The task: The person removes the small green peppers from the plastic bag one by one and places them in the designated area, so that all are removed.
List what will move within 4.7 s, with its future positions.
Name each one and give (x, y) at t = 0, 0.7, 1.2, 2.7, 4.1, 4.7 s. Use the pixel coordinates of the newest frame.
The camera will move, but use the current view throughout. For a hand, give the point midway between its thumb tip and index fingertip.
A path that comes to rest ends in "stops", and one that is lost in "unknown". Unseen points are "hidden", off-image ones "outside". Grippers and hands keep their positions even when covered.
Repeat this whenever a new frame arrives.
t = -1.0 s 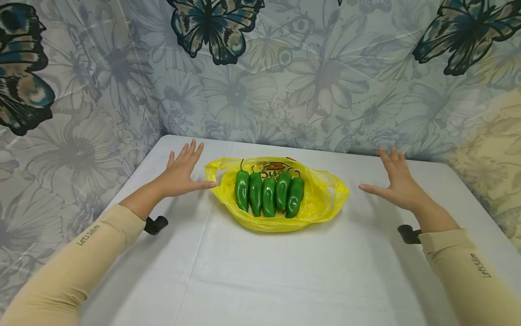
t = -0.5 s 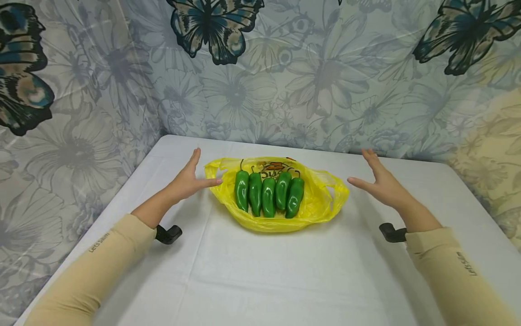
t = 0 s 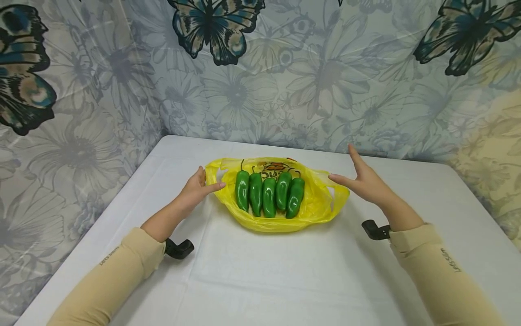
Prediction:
left hand: (218, 174) (229, 185) stops
right hand: (348, 158) (309, 157) (278, 158) unknown

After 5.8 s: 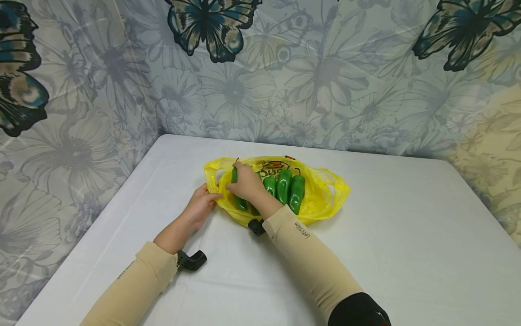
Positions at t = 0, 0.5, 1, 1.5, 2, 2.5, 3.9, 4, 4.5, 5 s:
small green pepper: (238, 187) (246, 177) (262, 169) (282, 164) (309, 160) (344, 161) (362, 184) (361, 185) (360, 187) (357, 188)
right hand: (237, 174) (248, 162) (267, 154) (290, 149) (315, 140) (352, 138) (369, 166) (369, 167) (368, 170) (366, 172)

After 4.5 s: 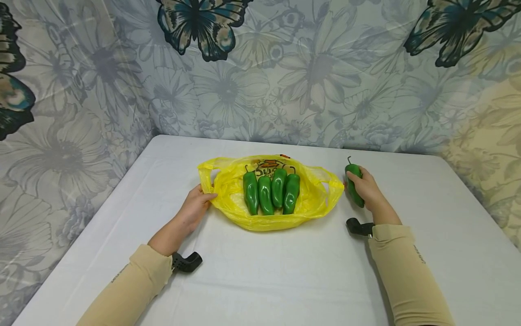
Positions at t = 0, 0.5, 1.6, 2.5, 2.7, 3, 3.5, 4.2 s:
right hand: (362, 168) (360, 169) (358, 170) (358, 170) (359, 170) (359, 168) (362, 165) (356, 146)

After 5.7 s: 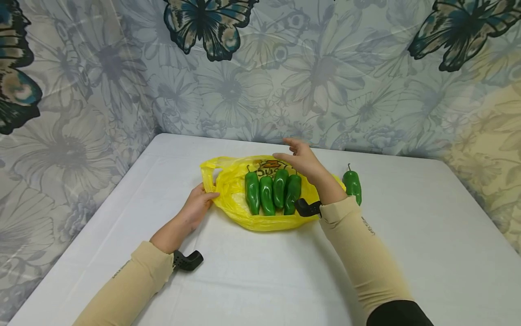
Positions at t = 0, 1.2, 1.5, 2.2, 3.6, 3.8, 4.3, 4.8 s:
right hand: (285, 147) (250, 168) (246, 171) (244, 180) (245, 175) (244, 176) (246, 176) (248, 181)

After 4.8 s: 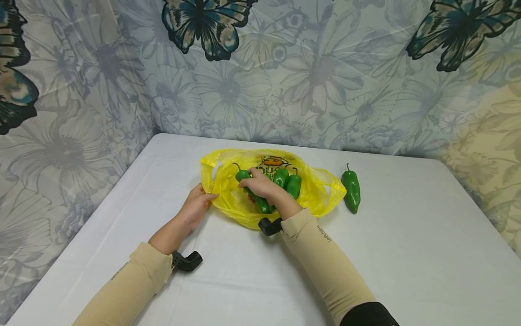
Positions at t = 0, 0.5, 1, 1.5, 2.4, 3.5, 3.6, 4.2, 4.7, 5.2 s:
small green pepper: (253, 190) (262, 180) (278, 170) (300, 167) (349, 171) (376, 182) (377, 183) (374, 188) stops
right hand: (247, 181) (257, 166) (274, 156) (298, 151) (348, 152) (377, 167) (378, 168) (379, 173) stops

